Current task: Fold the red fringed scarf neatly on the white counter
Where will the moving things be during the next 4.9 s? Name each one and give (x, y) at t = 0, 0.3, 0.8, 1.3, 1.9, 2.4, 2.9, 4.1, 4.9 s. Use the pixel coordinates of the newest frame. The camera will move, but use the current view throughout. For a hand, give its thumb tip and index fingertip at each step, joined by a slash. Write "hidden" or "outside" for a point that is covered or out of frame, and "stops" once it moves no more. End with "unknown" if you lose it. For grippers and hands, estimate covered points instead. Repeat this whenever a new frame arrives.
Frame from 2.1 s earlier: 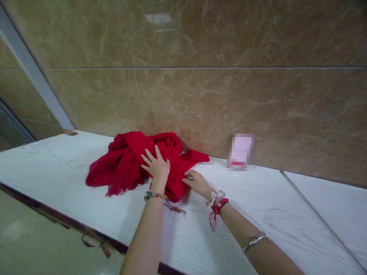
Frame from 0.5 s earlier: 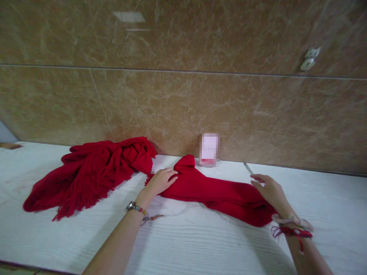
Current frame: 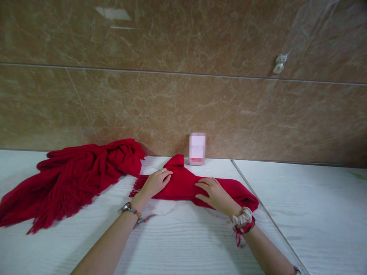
left hand: (169, 175)/(173, 174) (170, 175)/(175, 169) (173, 183)/(183, 173) (173, 172)/(173, 160) (179, 185)/(183, 174) (178, 177)/(181, 170) (177, 176)/(182, 169) (183, 182)/(188, 174) (190, 186)/(197, 180)
right hand: (196, 196)/(193, 186) (203, 182)/(202, 186) (208, 180)/(204, 172) (209, 176)/(208, 179) (200, 183)/(195, 179) (197, 181)/(195, 185) (191, 191)/(191, 186) (196, 185)/(193, 188) (196, 180)/(196, 186)

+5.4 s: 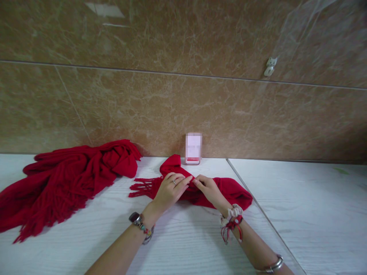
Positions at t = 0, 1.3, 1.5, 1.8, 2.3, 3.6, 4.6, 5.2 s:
red fringed scarf: (192, 192) (191, 184) (193, 180) (194, 184) (194, 185) (194, 186) (187, 181) (188, 185)
left hand: (187, 185)/(193, 177) (161, 168)/(164, 166) (147, 162)/(148, 160) (152, 168)/(155, 163) (168, 186)/(177, 176) (165, 175)/(170, 164) (139, 159)/(131, 149) (158, 177)/(169, 166)
right hand: (193, 180)/(194, 187) (226, 163)/(223, 168) (242, 161)/(239, 166) (239, 163)/(237, 168) (221, 168)/(220, 167) (221, 169)/(219, 173) (233, 166)/(230, 169) (227, 174)/(219, 168)

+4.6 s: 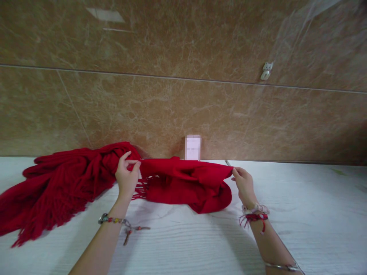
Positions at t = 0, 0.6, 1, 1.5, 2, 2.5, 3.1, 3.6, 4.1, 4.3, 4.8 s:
left hand: (139, 161)/(131, 151) (158, 179)/(168, 168) (161, 174)/(165, 164) (148, 168)/(146, 162) (168, 178)/(174, 168) (180, 179)/(184, 169) (179, 178)/(184, 166) (144, 163)/(142, 152) (159, 171)/(164, 161) (165, 179)/(170, 165) (164, 179)/(172, 168)
right hand: (232, 167)/(229, 170) (226, 175)/(218, 170) (226, 172)/(225, 173) (227, 172)/(226, 174) (222, 175)/(216, 173) (216, 174)/(213, 177) (214, 172)/(213, 175) (230, 166)/(229, 169) (220, 176)/(215, 169) (216, 184)/(211, 176) (217, 181)/(212, 179)

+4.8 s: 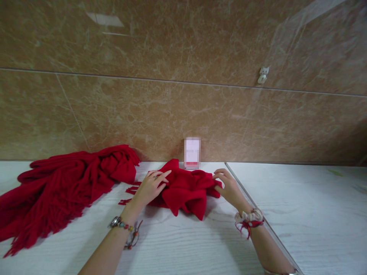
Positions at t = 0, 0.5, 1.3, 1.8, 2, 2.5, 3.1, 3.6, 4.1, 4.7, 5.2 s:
red fringed scarf: (182, 189) (182, 187) (180, 188) (181, 188) (181, 184) (180, 186) (181, 188) (187, 202) (189, 211) (190, 212) (185, 205)
left hand: (164, 182)/(172, 171) (155, 172)/(158, 164) (158, 179)/(165, 167) (162, 178)/(167, 170) (150, 168)/(151, 160) (152, 171)/(154, 162) (164, 179)/(167, 168) (144, 165)/(142, 154) (166, 178)/(168, 167) (181, 188)/(187, 178) (150, 168)/(148, 162)
right hand: (217, 184)/(212, 181) (221, 174)/(219, 176) (211, 183)/(207, 178) (216, 177)/(212, 180) (227, 172)/(224, 174) (223, 176)/(219, 172) (213, 184)/(207, 184) (243, 169)/(237, 173) (215, 182)/(212, 178) (211, 192)/(210, 192) unknown

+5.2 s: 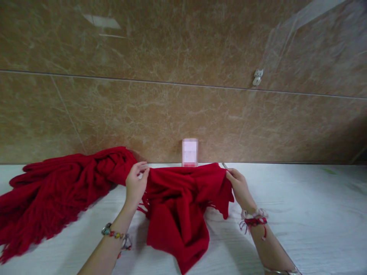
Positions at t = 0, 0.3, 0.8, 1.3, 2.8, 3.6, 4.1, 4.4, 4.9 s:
left hand: (148, 169)/(146, 164) (160, 177)/(164, 168) (180, 191)/(186, 182) (185, 192)/(186, 176) (178, 195)/(183, 175) (169, 182)/(170, 170) (162, 174)/(161, 164) (149, 168)/(146, 162) (178, 191)/(184, 179)

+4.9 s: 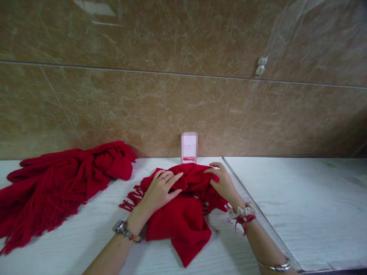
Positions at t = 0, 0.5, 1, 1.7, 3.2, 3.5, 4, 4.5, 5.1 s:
red fringed scarf: (181, 204) (181, 202) (181, 202) (181, 201) (181, 194) (181, 189) (183, 192) stops
left hand: (177, 186)/(182, 174) (167, 174)/(166, 165) (159, 171)/(157, 166) (167, 177)/(169, 168) (163, 171)/(166, 164) (148, 163)/(147, 157) (162, 172)/(162, 160) (167, 174)/(170, 167) (171, 177)/(175, 171)
right hand: (213, 179)/(203, 174) (210, 177)/(206, 178) (215, 173)/(210, 168) (205, 176)/(204, 178) (201, 176)/(199, 178) (214, 164)/(212, 167) (205, 168)/(202, 162) (202, 170)/(200, 159) (203, 174)/(198, 172)

